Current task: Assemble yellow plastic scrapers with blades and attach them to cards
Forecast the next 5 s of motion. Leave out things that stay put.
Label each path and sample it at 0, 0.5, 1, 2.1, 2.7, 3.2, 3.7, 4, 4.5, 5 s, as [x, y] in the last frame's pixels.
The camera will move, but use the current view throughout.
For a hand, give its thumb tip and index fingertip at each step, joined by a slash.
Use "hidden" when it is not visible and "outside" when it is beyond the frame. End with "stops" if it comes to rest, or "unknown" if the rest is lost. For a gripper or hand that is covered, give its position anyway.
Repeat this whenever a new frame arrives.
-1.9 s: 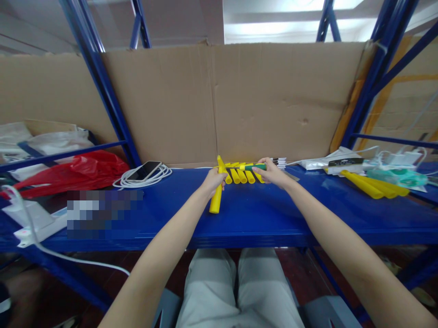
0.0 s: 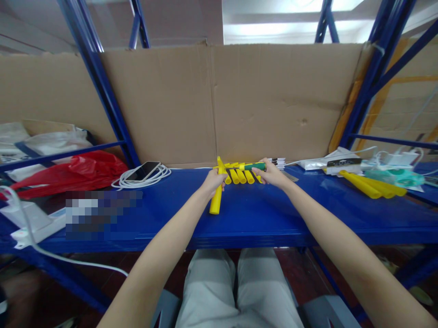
yellow plastic scraper: [218, 187] [218, 187] [218, 187] [219, 187] [219, 187] [219, 187] [218, 189] [218, 194] [234, 182] [235, 181]
green and yellow screwdriver: [249, 168] [250, 167] [250, 168] [250, 168] [251, 169] [253, 167] [261, 174] [261, 180] [261, 183] [262, 184]
left hand: [228, 177]/[228, 172] [227, 177]/[229, 172] [229, 176]/[229, 172] [229, 176]/[229, 172] [228, 176]/[228, 172] [228, 175]/[227, 171] [228, 176]/[229, 173] [232, 183]/[234, 176] [233, 186]/[240, 177] [231, 186]/[239, 176]
right hand: [251, 168]/[258, 166] [251, 168]/[258, 166] [251, 166]/[258, 168] [250, 166]/[260, 168] [250, 167]/[259, 172] [253, 164]/[262, 170] [260, 172]/[268, 175] [260, 183]/[266, 181] [265, 188]/[268, 184] [286, 174]/[280, 172]

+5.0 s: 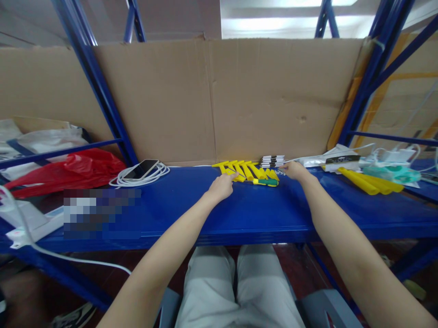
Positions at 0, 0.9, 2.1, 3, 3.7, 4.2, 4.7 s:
right hand: [285, 171]/[279, 169] [278, 177]/[278, 175] [271, 171]/[269, 173] [245, 178]/[246, 180] [244, 177]/[245, 179] [246, 178]/[246, 180] [245, 173]/[246, 171]

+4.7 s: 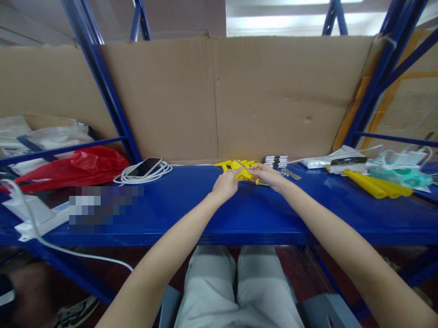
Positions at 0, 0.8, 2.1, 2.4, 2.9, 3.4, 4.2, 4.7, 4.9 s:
yellow plastic scraper: [239, 177] [239, 177] [233, 184] [234, 186] stops
left hand: [237, 179]/[241, 169] [234, 182]/[244, 169] [244, 179]/[240, 161] [245, 181]/[243, 163] [244, 182]/[243, 166] [246, 184]/[245, 166] [246, 184]/[246, 166] [248, 183]/[247, 163] [248, 181]/[247, 161]
right hand: [248, 173]/[249, 171] [249, 170]/[252, 171] [287, 176]/[285, 176] [286, 176]/[283, 179] [266, 164]/[265, 167] [252, 168]/[254, 169] [250, 167]/[255, 165] [250, 165]/[254, 164] [252, 162]/[255, 164]

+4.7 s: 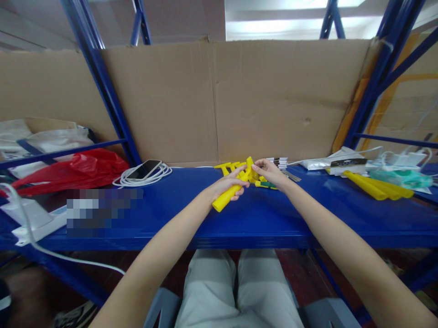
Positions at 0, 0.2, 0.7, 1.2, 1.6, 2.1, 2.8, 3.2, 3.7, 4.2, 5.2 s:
green and yellow screwdriver: [264, 184] [264, 184] [263, 184] [265, 180] [265, 171] [265, 171] [266, 170] [264, 171] [264, 164] stops
left hand: [247, 185]/[247, 164] [248, 183]/[247, 163] [239, 179]/[235, 163] [239, 181]/[234, 166] [240, 183]/[234, 167] [240, 184]/[236, 170] [241, 184]/[236, 169] [240, 184]/[235, 168] stops
right hand: [250, 166]/[254, 166] [252, 163]/[254, 165] [264, 187]/[264, 183] [267, 184]/[265, 180] [267, 175]/[265, 171] [267, 175]/[265, 172] [266, 171]/[264, 170] [266, 176]/[267, 168] [265, 161]/[271, 162] [265, 159]/[271, 165] [262, 163]/[270, 162]

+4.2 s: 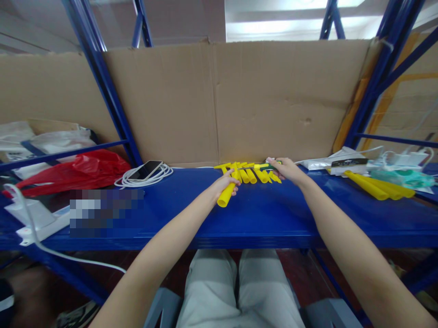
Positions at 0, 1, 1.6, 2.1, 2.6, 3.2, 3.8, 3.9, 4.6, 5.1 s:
left hand: [238, 183]/[234, 169] [238, 183]/[233, 168] [238, 182]/[233, 166] [237, 181]/[233, 166] [238, 180]/[232, 165] [237, 179]/[232, 163] stops

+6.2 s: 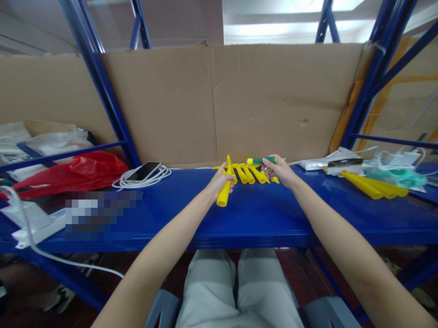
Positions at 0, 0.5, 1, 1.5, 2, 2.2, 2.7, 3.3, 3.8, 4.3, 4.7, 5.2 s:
right hand: [260, 158]/[267, 160] [261, 156]/[268, 158] [264, 156]/[270, 155] [271, 147]/[272, 153] [268, 149]/[268, 157] [268, 156]/[268, 157] [268, 150]/[271, 160] [267, 151]/[266, 162] [270, 153]/[268, 163] [270, 151]/[269, 159] [268, 150]/[267, 162] [271, 154]/[267, 165]

